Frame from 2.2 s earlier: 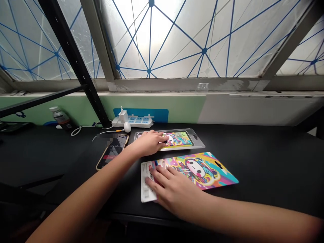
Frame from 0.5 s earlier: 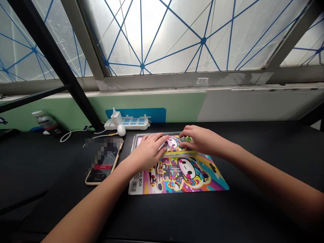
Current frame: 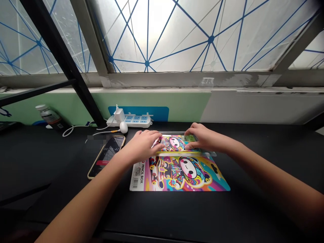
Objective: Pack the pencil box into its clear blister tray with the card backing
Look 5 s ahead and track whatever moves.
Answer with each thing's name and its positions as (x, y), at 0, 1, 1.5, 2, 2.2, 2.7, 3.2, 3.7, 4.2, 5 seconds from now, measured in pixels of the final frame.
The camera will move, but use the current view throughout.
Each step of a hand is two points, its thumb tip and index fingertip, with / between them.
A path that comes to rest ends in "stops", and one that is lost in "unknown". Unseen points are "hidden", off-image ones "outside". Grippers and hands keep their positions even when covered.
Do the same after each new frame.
colorful green pencil box: (170, 144) (180, 182) (184, 181) (186, 185) (187, 182) (183, 178) (182, 174) (180, 173) (182, 175) (183, 178)
left hand: (164, 145)/(163, 138) (145, 188)/(156, 174) (149, 193)/(144, 158) (150, 196)/(143, 159) (151, 193)/(147, 165) (150, 186)/(150, 173) (147, 184)/(149, 170) (146, 190)/(144, 162) (144, 189)/(139, 154) (137, 180)/(148, 167)
right hand: (184, 147)/(185, 138) (221, 194)/(210, 188) (218, 202)/(209, 170) (223, 165)/(211, 164) (238, 189)/(216, 166) (219, 179)/(211, 177) (214, 170)/(219, 169) (180, 173)/(180, 162) (181, 162)/(179, 162) (200, 190)/(195, 187)

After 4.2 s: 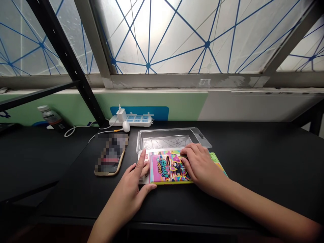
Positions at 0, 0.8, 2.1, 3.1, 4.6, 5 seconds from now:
colorful green pencil box: (184, 168) (186, 169) (185, 169) (171, 139) (165, 137) (164, 146)
clear plastic blister tray: (173, 139) (173, 139) (173, 139) (173, 139) (168, 137) (167, 147)
printed cartoon backing card: (145, 167) (145, 167) (145, 167) (145, 167) (199, 178) (222, 155)
left hand: (150, 181)/(145, 150) (144, 172)/(153, 162) (152, 182)/(142, 154) (151, 146)/(149, 138) (163, 144)/(161, 133) (165, 146)/(162, 146)
right hand: (183, 157)/(181, 157) (201, 178)/(197, 176) (223, 181)/(217, 157) (197, 144)/(193, 135) (188, 165)/(195, 162) (209, 143)/(215, 149)

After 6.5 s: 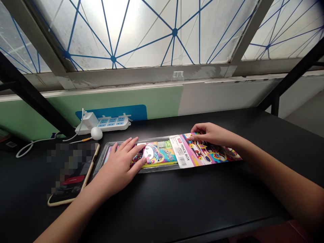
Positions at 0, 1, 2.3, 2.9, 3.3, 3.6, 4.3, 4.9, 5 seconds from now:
colorful green pencil box: (142, 155) (157, 160) hidden hidden hidden hidden (154, 154) (159, 155) (160, 154)
clear plastic blister tray: (145, 156) (159, 162) hidden hidden hidden hidden (157, 157) (161, 157) (162, 156)
printed cartoon backing card: (209, 149) (203, 156) (167, 162) (169, 160) (167, 159) (162, 150) (160, 171) (163, 172) (163, 171)
left hand: (144, 158)/(145, 147) (106, 135)/(124, 131) (125, 144)/(118, 132) (125, 144)/(122, 137) (124, 140)/(121, 135) (116, 132)/(122, 135) (141, 163)/(141, 144) (141, 169)/(149, 149) (141, 168)/(150, 149)
right hand: (188, 139)/(192, 139) (180, 144)/(182, 142) (179, 143)/(179, 143) (179, 146)/(181, 142) (180, 145)/(183, 140) (186, 142)/(192, 136) (185, 161)/(176, 156) (181, 165)/(173, 138) (182, 166)/(173, 138)

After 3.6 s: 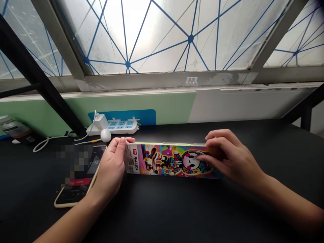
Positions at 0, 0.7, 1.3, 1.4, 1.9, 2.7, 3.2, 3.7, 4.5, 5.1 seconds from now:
colorful green pencil box: hidden (164, 163) (168, 164) (169, 164) (176, 165) (170, 168) hidden hidden hidden hidden
clear plastic blister tray: hidden (166, 167) (170, 166) (171, 166) (178, 165) (172, 169) hidden hidden hidden hidden
printed cartoon backing card: (173, 160) (169, 183) (171, 183) (172, 183) (174, 144) (172, 154) (171, 160) (171, 161) (170, 159) (176, 158)
left hand: (126, 137)/(132, 140) (149, 173)/(150, 151) (148, 178)/(158, 156) (148, 177)/(159, 157) (159, 177)/(163, 150) (147, 167)/(151, 165) (155, 177)/(160, 158) (158, 181)/(152, 150) (154, 179)/(149, 147) (157, 179)/(147, 146)
right hand: (201, 153)/(208, 148) (198, 176)/(188, 168) (193, 179)/(184, 147) (193, 181)/(184, 147) (192, 163)/(194, 146) (196, 165)/(184, 160) (187, 170)/(176, 162) (184, 183)/(173, 164) (144, 194)/(141, 158) (159, 195)/(145, 157)

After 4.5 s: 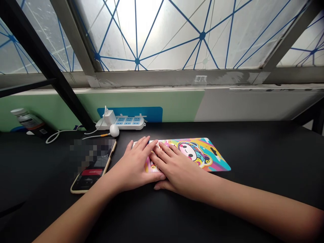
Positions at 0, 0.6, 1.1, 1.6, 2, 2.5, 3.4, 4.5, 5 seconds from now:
colorful green pencil box: hidden hidden (156, 158) (139, 146) (166, 155) (162, 153) (156, 149) (166, 146) (168, 146)
clear plastic blister tray: hidden hidden (157, 159) (131, 152) (168, 156) (164, 154) (158, 150) (169, 147) (174, 147)
printed cartoon backing card: (178, 155) (185, 155) (208, 155) (200, 154) (220, 156) (218, 156) (230, 151) (187, 182) (184, 181)
left hand: (163, 174)/(157, 143) (165, 174)/(156, 143) (164, 173)/(157, 144) (173, 173)/(165, 143) (171, 172)/(164, 147) (165, 166)/(160, 146) (152, 149)/(150, 143) (160, 152)/(162, 141) (163, 155)/(163, 142)
right hand: (153, 187)/(150, 153) (167, 189)/(154, 153) (195, 179)/(180, 153) (182, 173)/(172, 150) (207, 177)/(193, 155) (190, 173)/(178, 153) (203, 164)/(189, 149) (155, 210)/(143, 185) (150, 209)/(141, 184)

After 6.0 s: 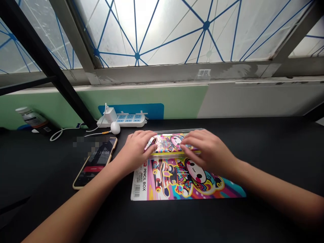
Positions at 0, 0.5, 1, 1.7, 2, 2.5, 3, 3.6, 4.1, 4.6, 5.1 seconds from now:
colorful green pencil box: (170, 143) (170, 143) (173, 143) (183, 163) (182, 194) (187, 185) (192, 196) (188, 195) (188, 188) (182, 185) (182, 185)
left hand: (155, 143)/(157, 136) (156, 144)/(157, 137) (158, 146)/(156, 131) (155, 167)/(162, 156) (146, 202)/(161, 192) (151, 197)/(145, 163) (153, 202)/(133, 159) (149, 195)/(141, 169) (148, 190)/(143, 169) (146, 193)/(141, 164) (151, 197)/(139, 161)
right hand: (183, 147)/(182, 149) (187, 149)/(183, 135) (187, 152)/(189, 136) (218, 169)/(210, 158) (232, 214)/(213, 205) (221, 208)/(213, 175) (231, 182)/(222, 174) (266, 232)/(223, 179) (226, 185)/(223, 182) (219, 180)/(219, 165) (188, 178)/(184, 165)

